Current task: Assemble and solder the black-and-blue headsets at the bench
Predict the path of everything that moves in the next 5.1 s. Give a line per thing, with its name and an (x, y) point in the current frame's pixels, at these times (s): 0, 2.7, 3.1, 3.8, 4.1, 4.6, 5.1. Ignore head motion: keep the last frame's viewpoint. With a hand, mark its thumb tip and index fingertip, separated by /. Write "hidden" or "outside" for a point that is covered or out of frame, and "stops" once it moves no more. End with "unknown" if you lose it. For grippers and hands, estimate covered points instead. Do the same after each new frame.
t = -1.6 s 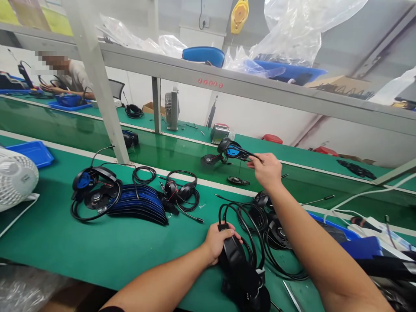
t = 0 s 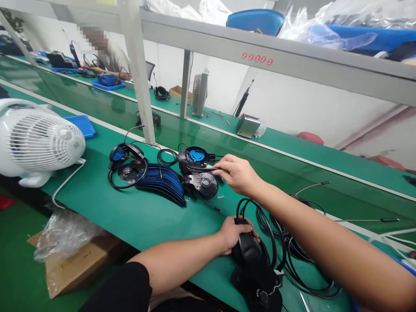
black-and-blue headset with double-hoop band: (254, 258) (263, 251) (288, 289) (273, 272) (273, 271) (287, 282) (298, 286)
black-and-blue headband strip with ear cover: hidden hidden hidden (267, 265) (266, 264) (289, 296) (291, 297)
metal tweezers: (305, 302) hidden hidden outside outside (366, 295) hidden
left hand: (253, 230)/(250, 228) (265, 237)/(260, 231) (306, 268)/(295, 263) (290, 256)/(288, 250) (291, 256)/(287, 251) (297, 264)/(289, 257) (299, 264)/(295, 263)

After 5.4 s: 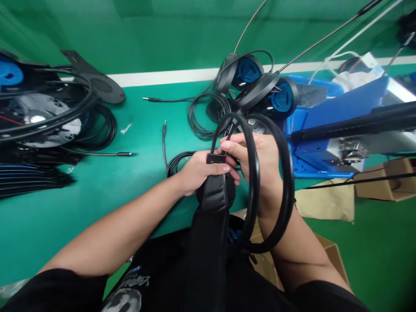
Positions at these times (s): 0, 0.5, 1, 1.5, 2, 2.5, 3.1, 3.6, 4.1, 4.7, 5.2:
black-and-blue headset with double-hoop band: (234, 192) (234, 192) (233, 198) (235, 198) (236, 199) (231, 191) (228, 193) (233, 202) (231, 192) (231, 192) (231, 197)
black-and-blue headband strip with ear cover: (211, 230) (216, 228) (223, 233) (218, 235) (217, 229) (231, 216) (234, 215) (264, 219) stops
left hand: (235, 169)/(232, 166) (235, 171)/(231, 167) (231, 171)/(228, 167) (238, 182)/(226, 171) (238, 181)/(224, 170) (230, 153)/(224, 166) (230, 168)/(225, 169) (233, 178)/(232, 176) (233, 163)/(237, 158) (227, 158)/(232, 161) (229, 157)/(231, 158)
right hand: (219, 141)/(221, 145) (222, 143)/(218, 144) (221, 163)/(212, 158) (228, 162)/(224, 164) (231, 160)/(228, 165) (272, 151)/(267, 153) (261, 168)/(259, 170) (207, 161)/(207, 151) (215, 145)/(217, 147) (217, 142)/(218, 138) (215, 139)/(224, 140)

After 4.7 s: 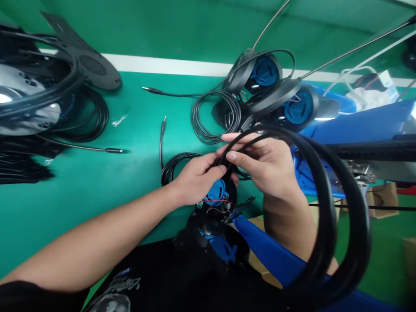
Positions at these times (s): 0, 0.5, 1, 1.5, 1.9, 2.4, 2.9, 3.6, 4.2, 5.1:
black-and-blue headband strip with ear cover: (273, 253) (273, 253) (273, 253) (273, 253) (273, 253) (273, 253) (273, 253) (361, 269) hidden (380, 218)
left hand: (230, 169)/(235, 173) (232, 168)/(233, 168) (231, 168)/(237, 175) (230, 170)/(232, 177) (230, 174)/(232, 177) (233, 173)/(233, 175) (231, 169)/(233, 167) (230, 172)/(229, 165) (235, 177)/(234, 169) (239, 174)/(233, 178)
right hand: (224, 153)/(224, 147) (220, 148)/(230, 149) (220, 148)/(229, 152) (220, 152)/(225, 156) (221, 152)/(222, 152) (219, 149)/(228, 158) (258, 156)/(255, 146) unknown

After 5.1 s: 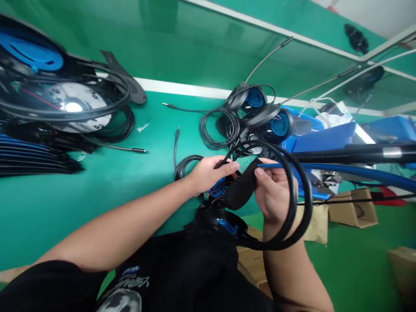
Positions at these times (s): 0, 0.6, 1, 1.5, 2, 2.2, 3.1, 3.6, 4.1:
black-and-blue headband strip with ear cover: (318, 169) (271, 187) (263, 186) (258, 188) (277, 204) (283, 217) (276, 275) (260, 235) (249, 209)
left hand: (242, 166)/(236, 173) (229, 148)/(235, 171) (222, 145)/(237, 170) (236, 172)/(239, 164) (232, 181)/(237, 167) (234, 182)/(238, 163) (241, 183)/(234, 173) (244, 180)/(236, 173) (243, 175)/(237, 174)
right hand: (253, 169)/(256, 164) (241, 175)/(242, 166) (229, 172)/(229, 162) (232, 170)/(240, 159) (226, 170)/(228, 160) (245, 176)/(243, 163) (248, 174)/(237, 166) (236, 158)/(235, 163) (225, 150)/(230, 156)

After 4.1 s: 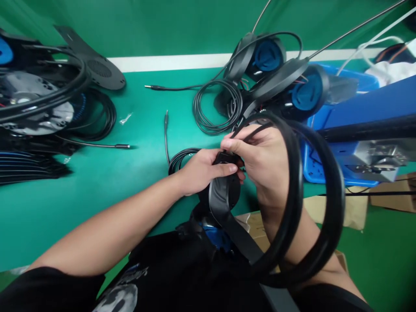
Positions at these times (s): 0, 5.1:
black-and-blue headset with double-hoop band: (234, 198) (250, 203)
black-and-blue headband strip with ear cover: (239, 236) (292, 237)
left hand: (246, 169)/(240, 167) (301, 167)/(280, 163)
right hand: (219, 138)/(228, 144) (287, 144)/(276, 140)

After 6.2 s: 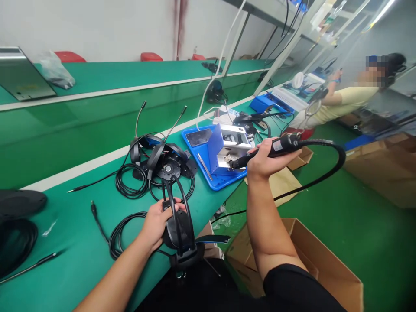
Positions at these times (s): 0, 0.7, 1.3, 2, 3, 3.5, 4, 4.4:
black electric screwdriver: (266, 152) (195, 206) (190, 207) (209, 200) hidden hidden (185, 212) (170, 215)
left hand: (184, 206)/(179, 201) (181, 206)/(179, 203) (180, 207)/(179, 204) (182, 203)/(180, 202) (182, 206)/(179, 203) (179, 208)/(178, 207) (177, 209)/(177, 210) (176, 209)/(176, 211)
right hand: (269, 139)/(290, 137) (220, 212)/(220, 179) (209, 231)/(211, 188) (229, 207)/(236, 177) unknown

